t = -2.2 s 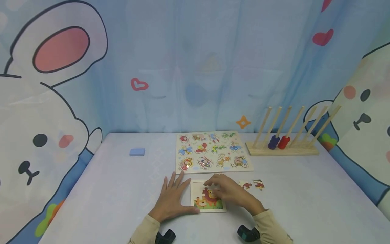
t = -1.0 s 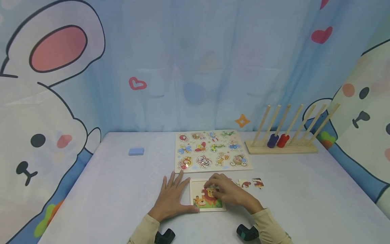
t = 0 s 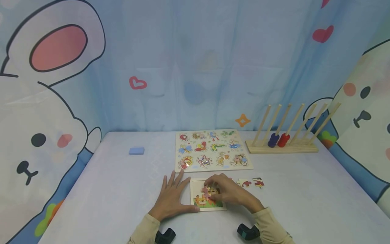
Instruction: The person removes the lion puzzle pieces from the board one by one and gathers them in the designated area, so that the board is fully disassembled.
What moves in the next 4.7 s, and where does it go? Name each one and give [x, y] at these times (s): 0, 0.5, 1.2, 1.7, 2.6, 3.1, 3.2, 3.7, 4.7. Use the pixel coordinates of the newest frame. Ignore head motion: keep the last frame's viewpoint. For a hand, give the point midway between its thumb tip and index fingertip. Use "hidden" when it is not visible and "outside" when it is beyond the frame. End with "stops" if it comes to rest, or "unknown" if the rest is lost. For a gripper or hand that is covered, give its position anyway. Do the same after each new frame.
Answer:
red-brown lion mane jigsaw piece: [207, 192] [206, 191] [219, 191] [233, 193] [249, 195] [248, 195] [248, 195] [248, 196] hidden
right hand: [217, 189] [216, 188] [229, 187] [242, 189] [258, 192] [257, 192] [257, 192] [254, 188] [222, 189]

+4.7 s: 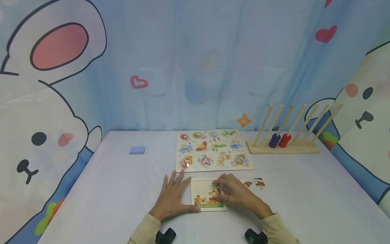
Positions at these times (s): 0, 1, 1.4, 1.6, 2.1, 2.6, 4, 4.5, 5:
yellow lion face jigsaw piece: [215, 192] [214, 193] [215, 193] [215, 193] [215, 192] [215, 192] [247, 185] [261, 189] [264, 194]
right hand: [223, 189] [224, 190] [226, 189] [226, 189] [224, 191] [225, 190] [256, 182] [270, 186] [275, 191]

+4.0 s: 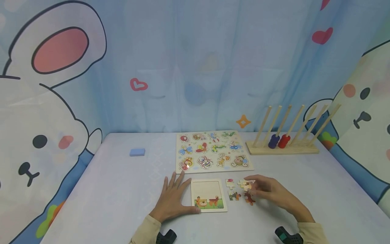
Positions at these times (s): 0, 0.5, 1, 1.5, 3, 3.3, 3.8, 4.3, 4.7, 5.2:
yellow lion face jigsaw piece: [247, 186] [261, 189] [264, 194] stops
right hand: [256, 183] [270, 186] [275, 192] [273, 194] [227, 191] [213, 197] stops

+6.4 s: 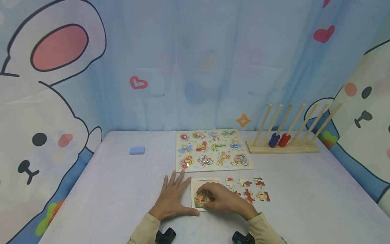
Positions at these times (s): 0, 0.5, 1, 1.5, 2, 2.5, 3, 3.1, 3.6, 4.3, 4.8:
orange and green cub corner jigsaw piece: [200, 199] [203, 193] [217, 187] [223, 190] [233, 196] [236, 207] [237, 209] stops
right hand: [210, 197] [214, 191] [227, 184] [233, 188] [242, 194] [246, 203] [247, 205] [246, 205] [246, 204] [237, 188] [219, 198]

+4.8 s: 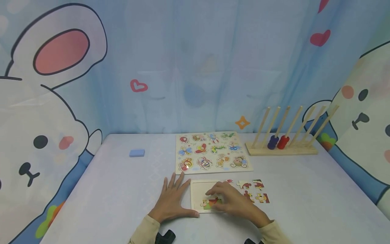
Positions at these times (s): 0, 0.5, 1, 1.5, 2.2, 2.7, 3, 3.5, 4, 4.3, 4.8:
green and orange lion body jigsaw piece: [207, 204] [207, 204] [207, 205] [208, 205] [208, 204] [208, 204] [211, 201] [221, 201] [239, 203] [248, 207] [252, 211]
right hand: [218, 200] [216, 204] [217, 202] [219, 200] [219, 203] [219, 202] [221, 199] [232, 198] [249, 200] [256, 204] [260, 209]

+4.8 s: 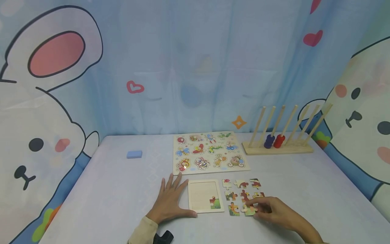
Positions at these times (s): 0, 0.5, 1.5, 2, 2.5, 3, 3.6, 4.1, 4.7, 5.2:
right hand: [258, 207] [259, 208] [259, 203] [240, 194] [224, 200] [224, 201] [224, 199] stops

